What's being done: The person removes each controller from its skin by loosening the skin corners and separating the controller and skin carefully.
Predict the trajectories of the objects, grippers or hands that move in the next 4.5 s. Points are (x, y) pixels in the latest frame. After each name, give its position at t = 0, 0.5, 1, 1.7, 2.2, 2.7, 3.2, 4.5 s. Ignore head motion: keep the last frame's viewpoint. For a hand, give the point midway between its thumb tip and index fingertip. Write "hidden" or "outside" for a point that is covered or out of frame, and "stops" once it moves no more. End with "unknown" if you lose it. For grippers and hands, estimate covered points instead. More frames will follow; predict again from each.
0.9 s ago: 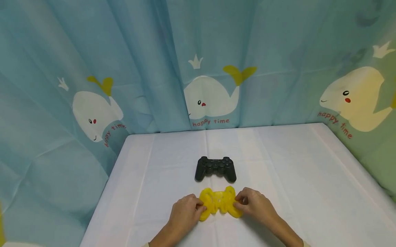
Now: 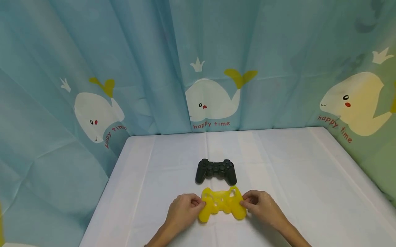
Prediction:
yellow silicone controller skin: (222, 202) (253, 196) (279, 187) stops
black game controller: (215, 169) (215, 169) (215, 169) (215, 169) (215, 169) (216, 170) (216, 169) (217, 187)
left hand: (204, 206) (232, 198) (260, 190) (259, 188) (197, 154) (196, 164) (202, 169) (201, 189)
right hand: (241, 203) (272, 195) (298, 185) (301, 178) (260, 164) (232, 164) (229, 166) (229, 183)

